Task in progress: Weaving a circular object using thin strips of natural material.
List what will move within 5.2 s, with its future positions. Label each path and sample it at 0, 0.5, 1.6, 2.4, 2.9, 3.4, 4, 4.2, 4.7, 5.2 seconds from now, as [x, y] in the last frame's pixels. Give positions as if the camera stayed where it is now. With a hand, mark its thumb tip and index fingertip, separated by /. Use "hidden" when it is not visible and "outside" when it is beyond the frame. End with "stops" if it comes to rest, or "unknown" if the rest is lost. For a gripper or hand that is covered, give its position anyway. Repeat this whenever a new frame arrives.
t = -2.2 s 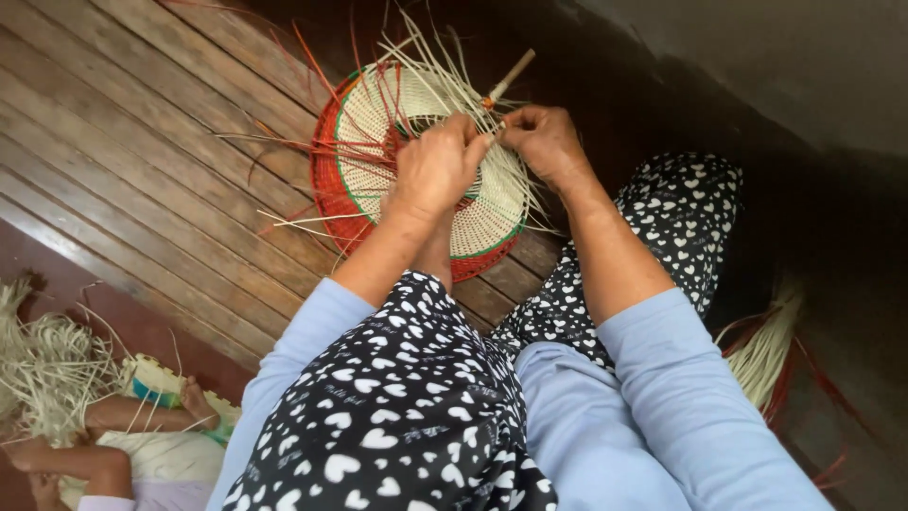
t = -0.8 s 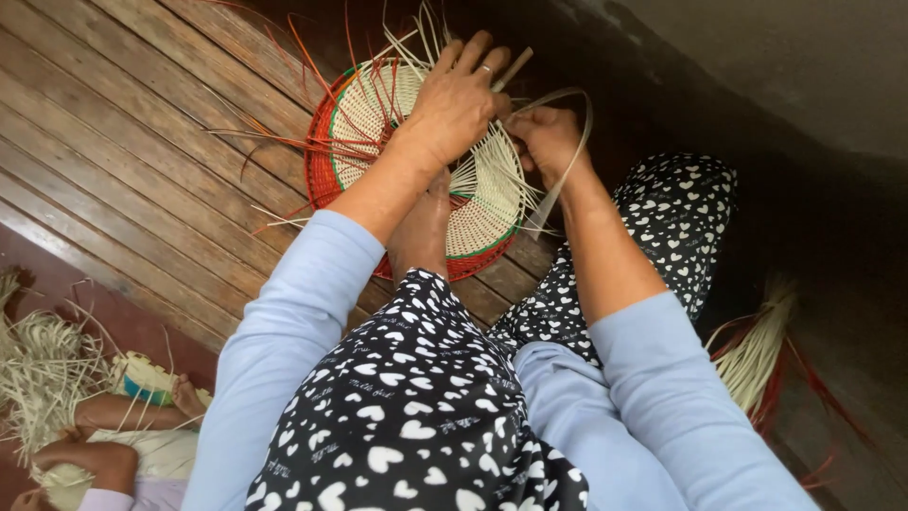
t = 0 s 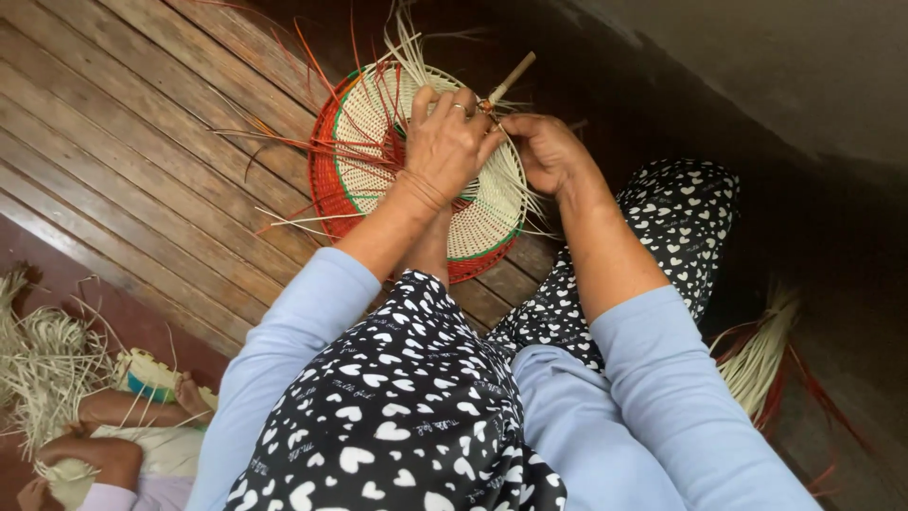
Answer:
bunch of long cream weaving strips: [499, 139] [488, 132] [471, 111] [481, 113] [482, 112] [488, 110] [488, 114] stops
left hand: [501, 129]/[482, 120] [485, 116]/[481, 117] [459, 159]/[459, 166] [460, 159]/[455, 172] [453, 141]/[454, 145] [474, 132]/[477, 116] [471, 148]/[476, 150] [458, 164]/[459, 161] [420, 220]/[422, 219] [365, 241]/[375, 239]
right hand: [507, 126]/[500, 124] [506, 128]/[498, 132] [502, 145]/[496, 122] [492, 155]/[482, 115] [491, 148]/[483, 111] [490, 152]/[484, 108] [489, 153]/[487, 111] [505, 147]/[507, 101] [502, 130]/[497, 127] [501, 130]/[495, 133]

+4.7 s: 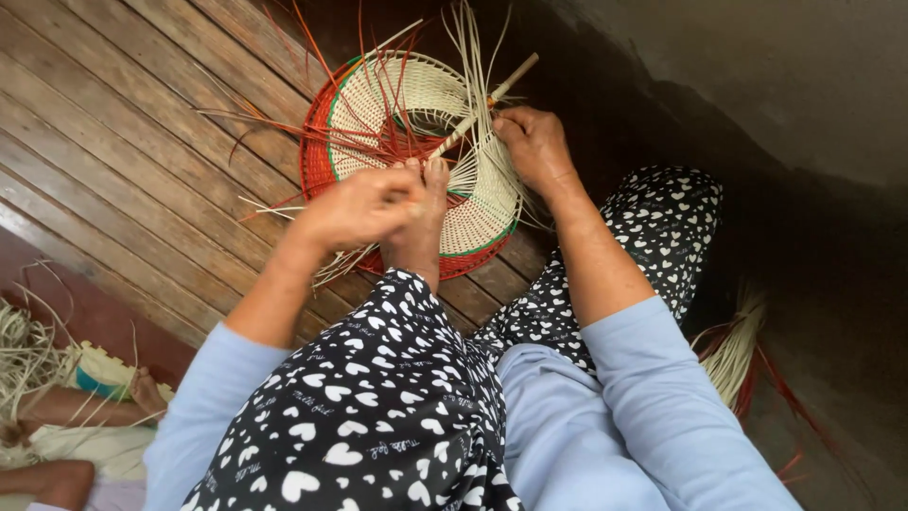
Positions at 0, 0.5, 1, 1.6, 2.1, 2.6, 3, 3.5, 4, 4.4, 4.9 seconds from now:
bunch of long cream weaving strips: [482, 114] [478, 112] [477, 107] [476, 97] [538, 61] [523, 94] [542, 142] [538, 126] [535, 130] [473, 67] [483, 63]
left hand: [412, 211]/[414, 211] [353, 231]/[364, 230] [398, 148]/[378, 157] [475, 118]/[463, 120] [465, 133]/[456, 131] [467, 148]/[458, 148] [473, 148]/[462, 141] [469, 139]/[465, 134] [462, 139]/[462, 135] [461, 142]/[457, 121] [462, 140]/[466, 128]
right hand: [497, 125]/[493, 122] [496, 126]/[490, 128] [502, 139]/[495, 131] [502, 163]/[495, 144] [523, 20]/[509, 45] [470, 150]/[457, 134] [483, 154]/[478, 147] [472, 142]/[477, 132] [468, 145]/[472, 135] [482, 93]/[489, 86] [485, 138]/[481, 118]

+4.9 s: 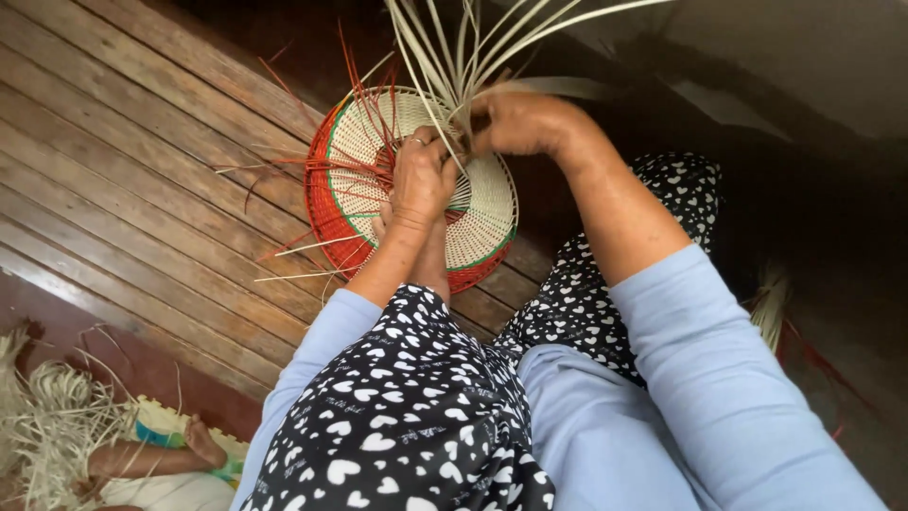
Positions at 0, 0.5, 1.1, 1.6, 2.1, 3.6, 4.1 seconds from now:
bunch of long cream weaving strips: [463, 85] [482, 94] [463, 92] [466, 97] [475, 98] [507, 133] [488, 110]
right hand: [475, 155]/[469, 137] [479, 150]/[484, 138] [491, 150]/[479, 143] [473, 155]/[478, 146] [465, 156]/[473, 134] [464, 166]/[470, 163] [472, 142]/[464, 130]

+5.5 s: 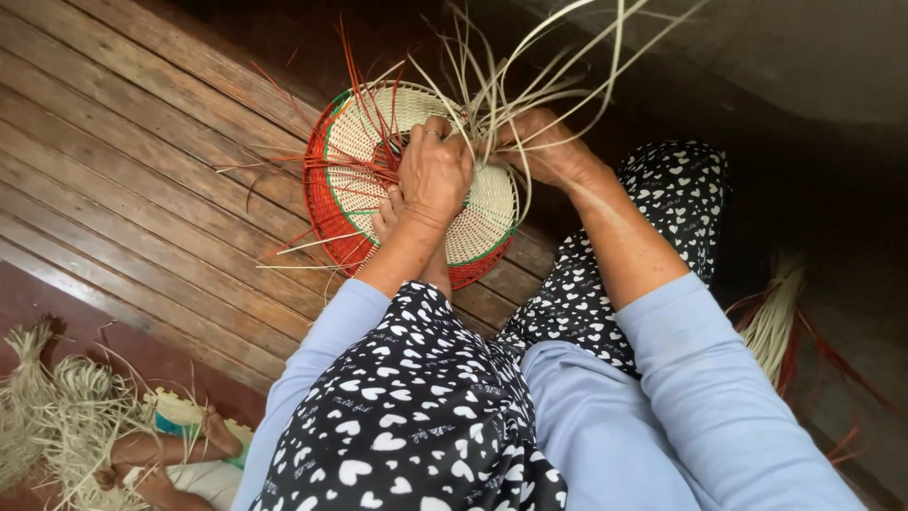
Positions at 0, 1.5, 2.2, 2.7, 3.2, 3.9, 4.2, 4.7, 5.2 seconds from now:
bunch of long cream weaving strips: [504, 106] [514, 122] [497, 111] [497, 109] [506, 102] [443, 80] [467, 87] [472, 90] [470, 94]
left hand: [468, 145]/[461, 149] [465, 146]/[460, 146] [469, 144]/[464, 140] [466, 145]/[461, 142] [478, 152]/[469, 135] [462, 139]/[457, 130] [469, 148]/[461, 123] [482, 137]/[471, 119] [479, 135]/[468, 118]
right hand: [481, 163]/[480, 161] [489, 145]/[488, 122] [475, 129]/[488, 135] [474, 133]/[478, 133] [478, 135]/[478, 126] [467, 115]/[487, 117] [470, 117]/[481, 109] [494, 145]/[487, 138] [489, 131]/[472, 121]

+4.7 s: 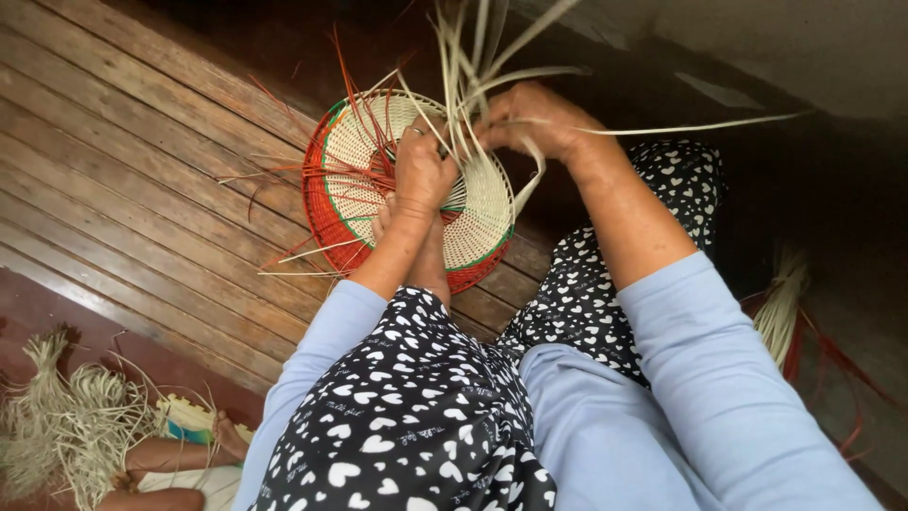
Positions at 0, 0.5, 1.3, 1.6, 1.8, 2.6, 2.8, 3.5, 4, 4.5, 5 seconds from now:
bunch of long cream weaving strips: [461, 97] [459, 101] [457, 99] [450, 99] [448, 102] [456, 101] [441, 93] [463, 165] [492, 205] [492, 216] [495, 217]
left hand: [474, 142]/[462, 125] [470, 140]/[459, 124] [458, 138]/[453, 121] [469, 140]/[462, 146] [457, 144]/[452, 124] [455, 132]/[451, 120] [443, 98]/[437, 82] outside [446, 118]/[437, 73] [454, 132]/[451, 88] [473, 145]/[463, 133]
right hand: [486, 149]/[478, 143] [479, 135]/[462, 126] [473, 136]/[469, 130] [481, 130]/[469, 121] [479, 141]/[467, 145] [483, 135]/[480, 131] [482, 182]/[469, 148] [551, 301]/[522, 315] [497, 176]/[461, 155] [511, 209]/[486, 221] [473, 129]/[478, 145]

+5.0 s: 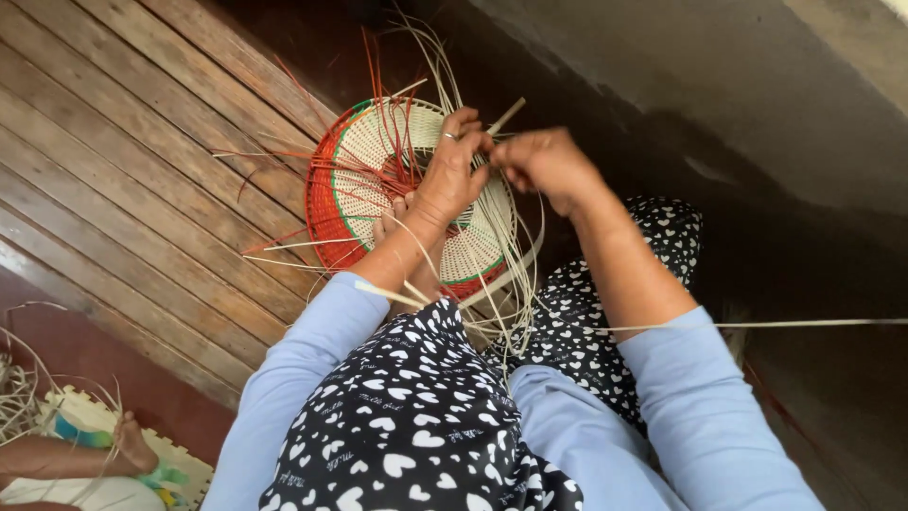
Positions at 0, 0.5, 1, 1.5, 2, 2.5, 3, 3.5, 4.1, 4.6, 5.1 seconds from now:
bunch of long cream weaving strips: [504, 234] [495, 221] [531, 227] [522, 222] [518, 200] [520, 204] [516, 204] [518, 208] stops
left hand: [493, 163]/[487, 150] [479, 135]/[476, 136] [482, 130]/[481, 130] [492, 151]/[492, 146] [500, 131]/[507, 120] [495, 153]/[489, 148] [507, 125]/[508, 121] [487, 140]/[499, 118] [500, 140]/[496, 138] [504, 124]/[520, 96] [510, 154]/[489, 158]
right hand: [502, 147]/[503, 164] [464, 236]/[484, 166] [661, 350]/[619, 302] [659, 289]/[654, 252] [510, 166]/[498, 153] [507, 129]/[507, 131] [503, 155]/[501, 150] [508, 151]/[506, 153] [521, 155]/[510, 155] [504, 154]/[496, 153] [503, 150]/[489, 150]

